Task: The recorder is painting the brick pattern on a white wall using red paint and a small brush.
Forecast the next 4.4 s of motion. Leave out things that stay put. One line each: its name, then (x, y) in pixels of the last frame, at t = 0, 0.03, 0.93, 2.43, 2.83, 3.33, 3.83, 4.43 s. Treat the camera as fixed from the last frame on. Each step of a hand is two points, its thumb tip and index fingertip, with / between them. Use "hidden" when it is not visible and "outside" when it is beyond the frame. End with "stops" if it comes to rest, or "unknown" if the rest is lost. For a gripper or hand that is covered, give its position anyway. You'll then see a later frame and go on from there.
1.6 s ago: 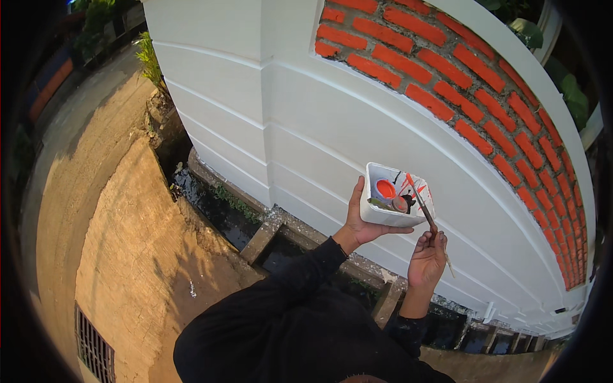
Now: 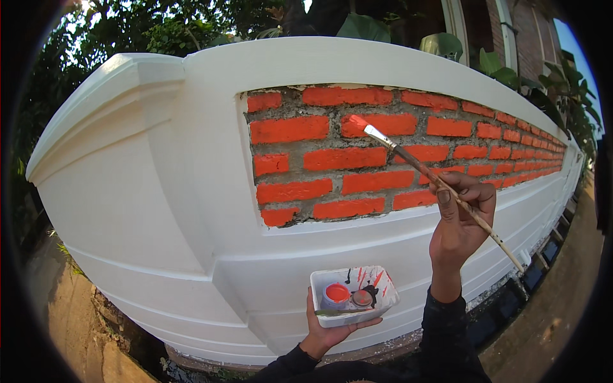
long wooden paintbrush: (438, 183) (437, 177) (412, 149) (425, 160) (421, 152) (453, 161) (454, 143) (455, 170)
white plastic tray with paint supplies: (355, 294) (353, 293) hidden hidden (347, 300) (326, 284) (310, 246) (311, 234)
right hand: (451, 193)/(465, 195) (441, 185)/(460, 186) (381, 130)/(393, 129) (378, 132)/(393, 130) (377, 129)/(391, 129) (421, 131)/(432, 136) (406, 124)/(418, 125) (414, 134)/(424, 136)

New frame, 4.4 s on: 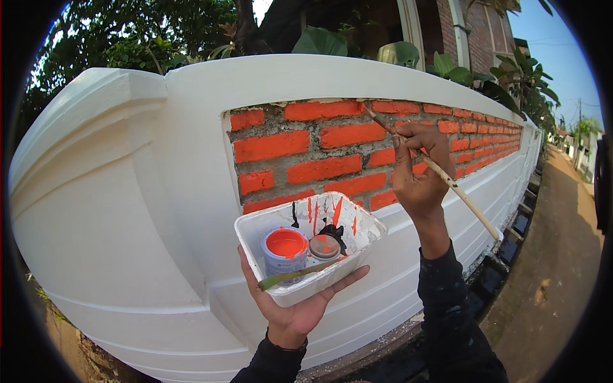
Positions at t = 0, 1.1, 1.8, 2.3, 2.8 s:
long wooden paintbrush: (434, 167) (409, 198) (387, 204) (373, 212) (369, 217)
white plastic tray with paint supplies: (308, 246) (320, 274) (324, 272) (311, 259) (307, 251)
left hand: (239, 256)/(303, 222) (256, 274)/(316, 250) (262, 271)/(314, 250) (247, 265)/(310, 238) (241, 261)/(303, 228)
right hand: (393, 140)/(404, 142) (402, 200)/(429, 173) (378, 210)/(401, 184) (386, 193)/(400, 195) (386, 214)/(403, 201)

